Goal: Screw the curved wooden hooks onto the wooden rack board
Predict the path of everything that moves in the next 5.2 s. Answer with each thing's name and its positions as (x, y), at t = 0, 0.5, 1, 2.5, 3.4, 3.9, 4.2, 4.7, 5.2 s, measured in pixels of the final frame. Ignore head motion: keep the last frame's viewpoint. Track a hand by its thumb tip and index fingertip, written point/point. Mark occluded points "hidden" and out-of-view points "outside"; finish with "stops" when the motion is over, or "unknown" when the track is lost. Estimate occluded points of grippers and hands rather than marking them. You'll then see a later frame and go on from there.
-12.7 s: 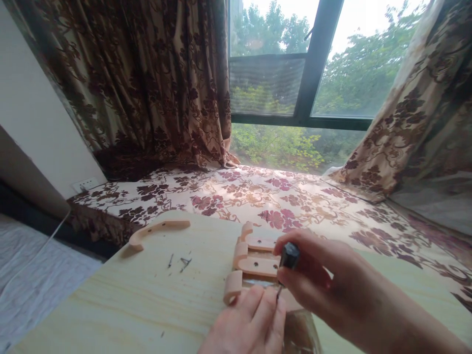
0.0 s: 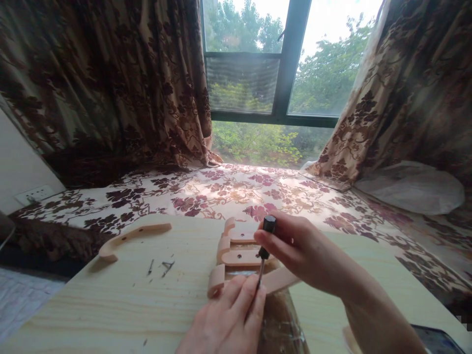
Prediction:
left hand: (240, 316)/(263, 287) (244, 327)/(265, 287) (246, 352)/(267, 290) (252, 353)/(268, 287) outside/(267, 290) outside/(267, 290) outside/(268, 291) (254, 351)/(269, 290) (261, 350)/(268, 290)
right hand: (258, 237)/(275, 250) (255, 249)/(263, 255) (256, 250)/(266, 258) (262, 250)/(269, 257) (262, 242)/(273, 253) (258, 247)/(267, 255) (262, 245)/(269, 254) (257, 248)/(261, 253) (259, 244)/(268, 256)

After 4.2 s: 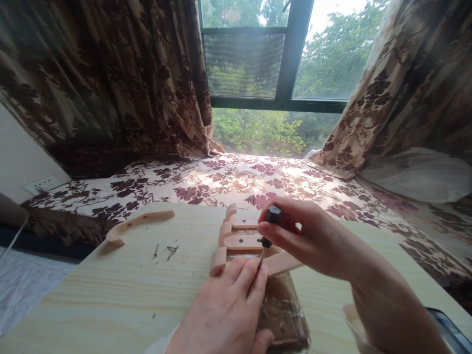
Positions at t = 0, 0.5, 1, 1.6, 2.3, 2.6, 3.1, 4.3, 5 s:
left hand: (260, 327)/(268, 272) (254, 324)/(269, 271) (261, 323)/(268, 271) (244, 299)/(265, 270) (267, 330)/(267, 269) (267, 327)/(267, 271) (267, 330)/(267, 271) (251, 328)/(267, 272) (254, 329)/(269, 272)

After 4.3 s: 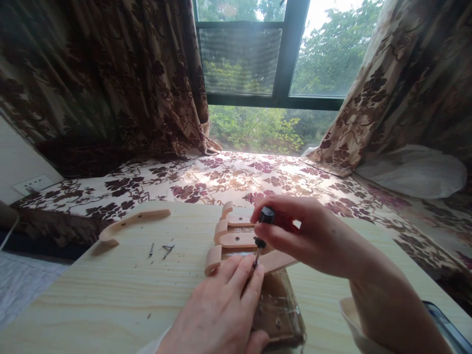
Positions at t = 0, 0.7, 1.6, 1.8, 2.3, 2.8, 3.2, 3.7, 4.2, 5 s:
right hand: (258, 230)/(258, 233) (254, 223)/(262, 231) (257, 227)/(259, 233) (257, 226)/(259, 228) (255, 232)/(257, 234) (258, 222)/(260, 224) (253, 217)/(266, 226) (253, 220)/(262, 228) (254, 218)/(269, 229) (253, 227)/(264, 234)

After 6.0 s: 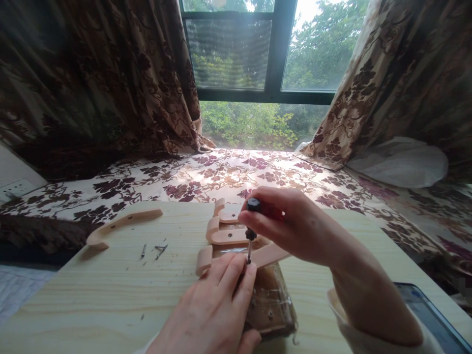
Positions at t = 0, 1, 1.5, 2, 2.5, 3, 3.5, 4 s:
black and red handled screwdriver: (251, 227) (264, 226) (260, 225) (252, 224) (251, 226) (250, 228) (252, 225) (256, 225)
left hand: (241, 325)/(256, 266) (255, 311)/(256, 263) (254, 319)/(257, 266) (255, 315)/(256, 264) (258, 326)/(257, 272) (259, 321)/(259, 266) (261, 321)/(256, 263) (262, 318)/(256, 262)
right hand: (242, 218)/(261, 226) (270, 221)/(270, 229) (261, 230)/(256, 225) (252, 219)/(257, 223) (248, 249)/(261, 262) (248, 226)/(248, 231) (248, 225)/(247, 228) (252, 232)/(256, 229)

